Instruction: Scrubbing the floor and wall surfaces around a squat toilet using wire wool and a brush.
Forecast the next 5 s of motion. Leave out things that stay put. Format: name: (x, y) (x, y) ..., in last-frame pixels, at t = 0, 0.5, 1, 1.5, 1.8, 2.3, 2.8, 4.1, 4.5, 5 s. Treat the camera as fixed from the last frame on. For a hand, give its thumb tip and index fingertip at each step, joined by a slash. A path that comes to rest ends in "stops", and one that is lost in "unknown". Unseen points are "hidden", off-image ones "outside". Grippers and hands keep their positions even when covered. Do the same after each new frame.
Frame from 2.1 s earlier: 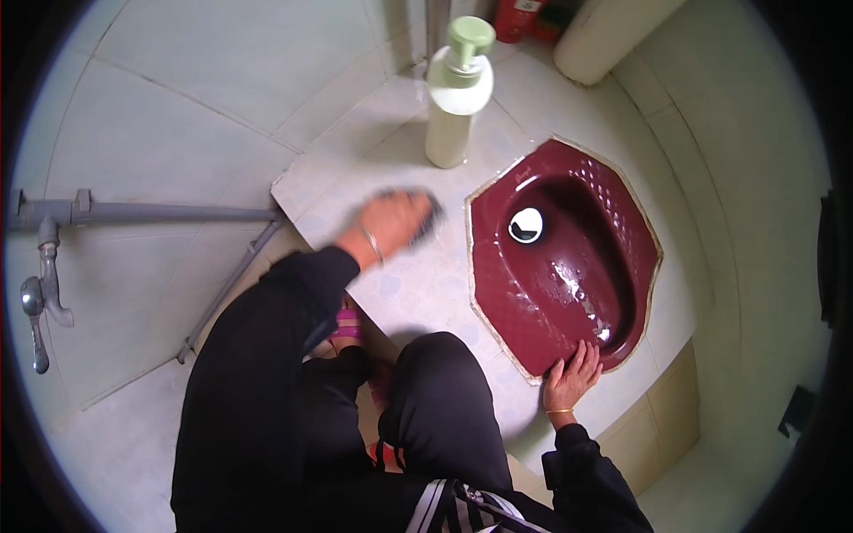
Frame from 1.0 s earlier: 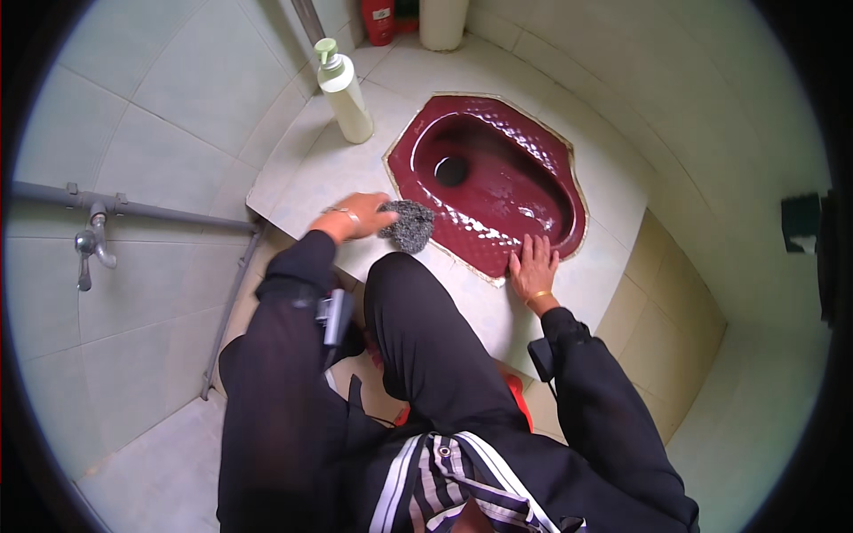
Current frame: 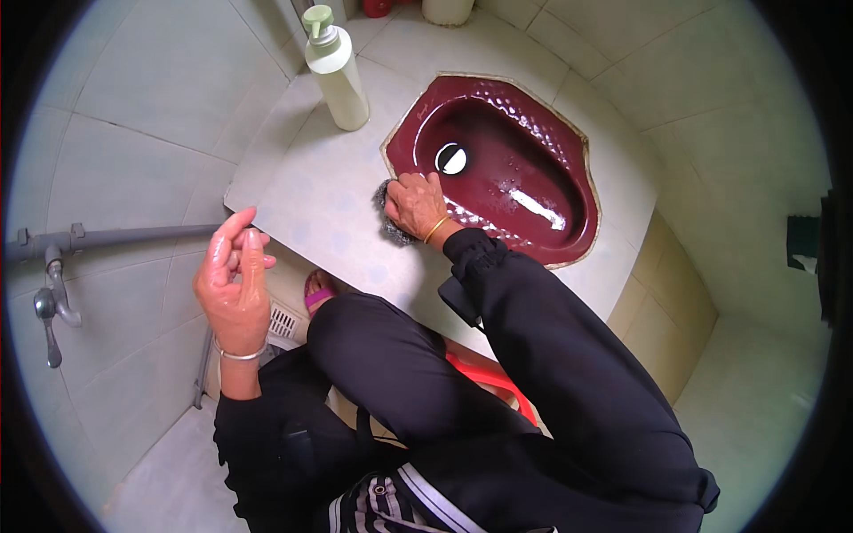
grey wire wool scourer: (392, 213) (403, 233) (424, 274) (384, 179) (385, 180) (373, 159) (373, 49) outside (339, 49) (281, 7)
white bottle with green pump: (337, 75) (337, 75) (337, 75) (325, 58) (253, 115) (204, 155) stops
left hand: (252, 234)/(250, 208) (236, 229)/(234, 198) (272, 218)/(268, 192) (364, 73)/(297, 55) (286, 119)/(252, 116) (305, 199)/(253, 211) unknown
right hand: (390, 203)/(396, 199) (401, 228)/(405, 220) (428, 273)/(431, 266) (383, 173)/(387, 165) (383, 175)/(389, 168) (373, 150)/(377, 146) (374, 33)/(382, 31) outside (323, 76)/(325, 66) (294, 16)/outside

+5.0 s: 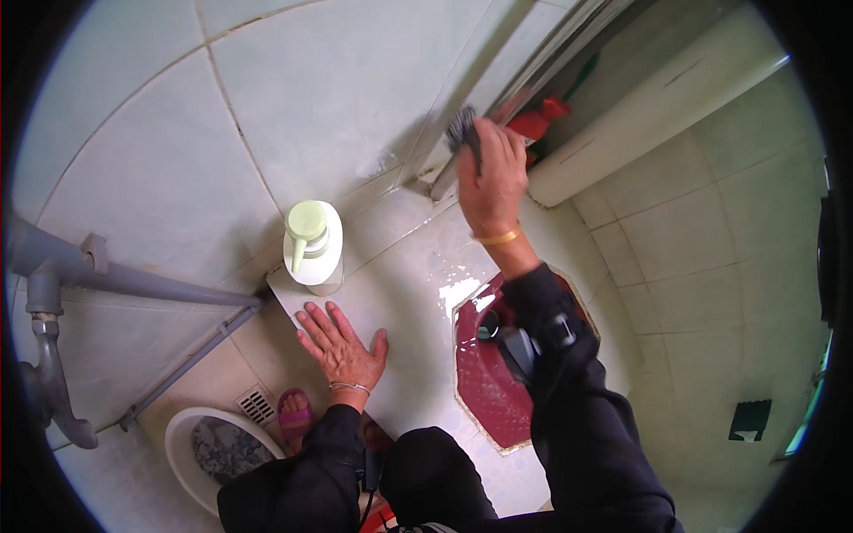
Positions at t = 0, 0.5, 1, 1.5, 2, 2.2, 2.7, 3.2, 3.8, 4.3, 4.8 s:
grey wire wool scourer: (464, 132) (419, 255) (463, 176) (426, 175) (441, 176) (466, 195) (474, 186) (443, 169) (468, 177) (464, 181) (459, 203)
red pump bottle: (532, 125) (532, 125) (532, 125) (532, 125) (532, 125) (532, 125) (525, 139) (539, 142) stops
right hand: (467, 150)/(475, 122) (422, 274)/(424, 247) (457, 175)/(459, 169) (432, 171)/(437, 162) (445, 164)/(453, 155) (446, 172)/(445, 163) (471, 153)/(476, 151) (452, 160)/(457, 151) (467, 155)/(471, 151) (464, 169)/(468, 168) (456, 188)/(460, 186)

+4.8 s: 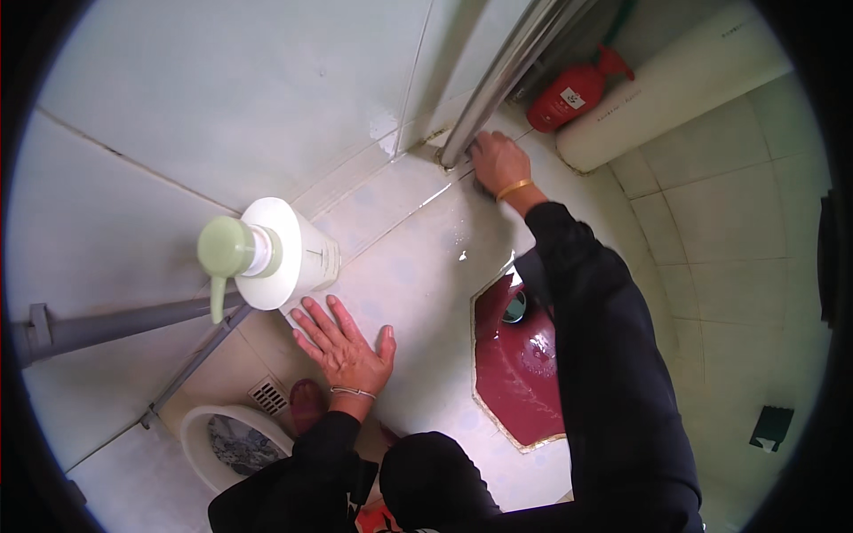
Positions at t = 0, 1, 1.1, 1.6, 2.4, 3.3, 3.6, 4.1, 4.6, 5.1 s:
grey wire wool scourer: (480, 171) (474, 179) (466, 173) (450, 196) (486, 178) (452, 207) (443, 198) (418, 171) (431, 130) (414, 151)
right hand: (475, 153)/(480, 151) (472, 154)/(477, 153) (466, 144)/(470, 143) (446, 182)/(453, 180) (477, 151)/(481, 147) (458, 213)/(463, 208) (446, 198)/(453, 195) (416, 173)/(422, 170) (423, 127)/(442, 118) (392, 179)/(437, 134)

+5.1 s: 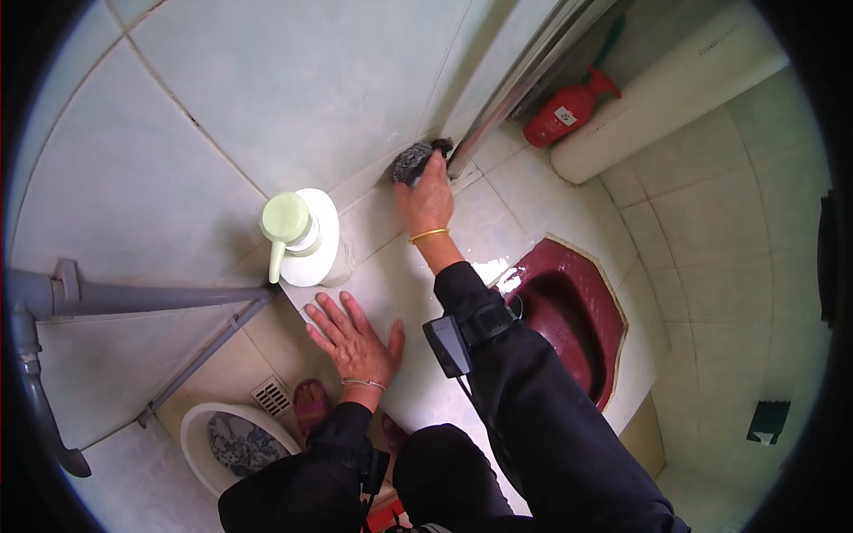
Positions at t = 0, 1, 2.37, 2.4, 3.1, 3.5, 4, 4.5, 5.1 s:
grey wire wool scourer: (417, 161) (403, 168) (416, 159) (404, 170) (408, 164) (369, 205) (386, 192) (391, 177) (370, 204)
right hand: (396, 186)/(439, 145) (387, 189)/(431, 150) (412, 172)/(419, 170) (409, 177)/(414, 178) (413, 176)/(415, 160) (381, 224)/(387, 199) (396, 215)/(400, 209) (399, 177)/(405, 174) (376, 215)/(383, 210)

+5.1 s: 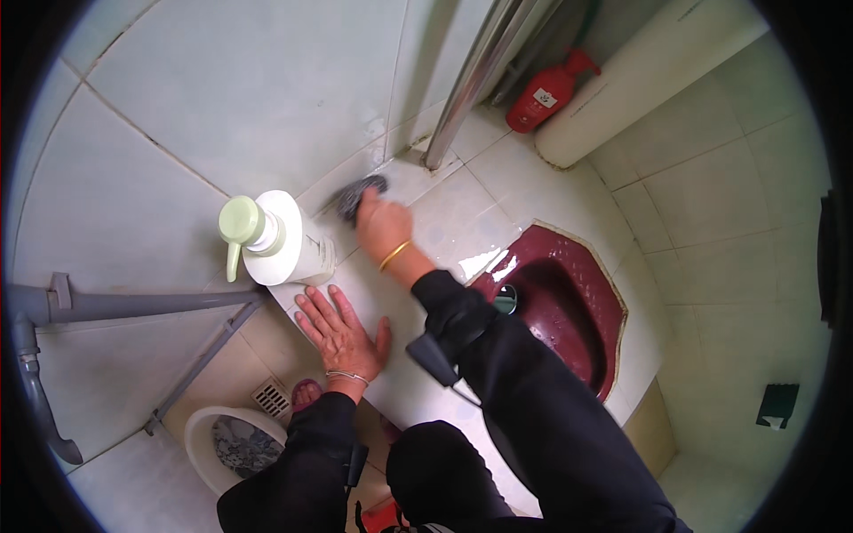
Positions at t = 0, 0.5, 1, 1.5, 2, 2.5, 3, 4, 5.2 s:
grey wire wool scourer: (359, 197) (354, 208) (424, 194) (442, 132) (433, 131) (438, 141) (497, 120) (477, 132) (456, 159)
right hand: (365, 208)/(372, 203) (361, 216)/(368, 215) (434, 206)/(441, 202) (449, 131)/(454, 135) (443, 126)/(458, 116) (446, 144)/(449, 146) (490, 109)/(499, 112) (473, 120)/(474, 125) (453, 172)/(455, 174)

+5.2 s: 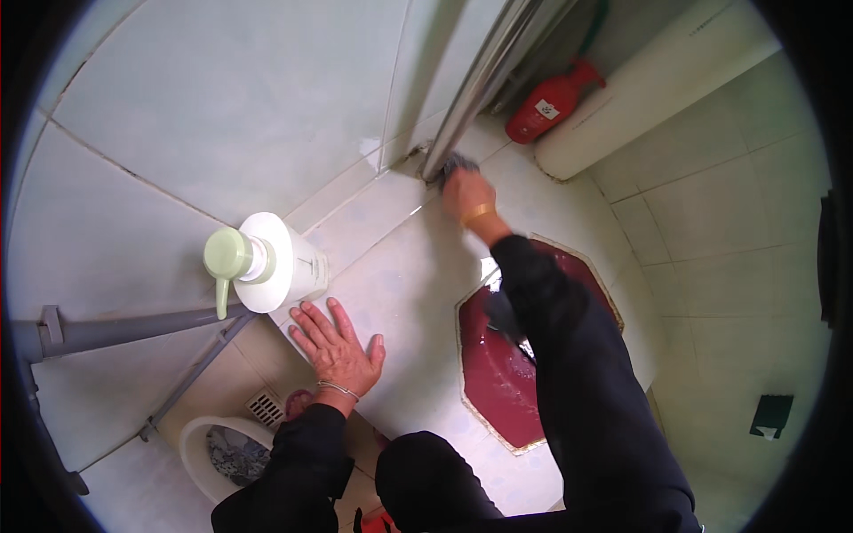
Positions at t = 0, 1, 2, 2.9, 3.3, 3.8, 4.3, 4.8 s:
grey wire wool scourer: (456, 169) (409, 186) (407, 146) (433, 59) (416, 101) (375, 184) (399, 176) (389, 216)
right hand: (452, 183)/(454, 185) (420, 204)/(427, 199) (389, 158)/(430, 133) (407, 79)/(449, 43) (403, 102)/(423, 95) (364, 198)/(370, 187) (392, 187)/(395, 176) (385, 244)/(378, 223)

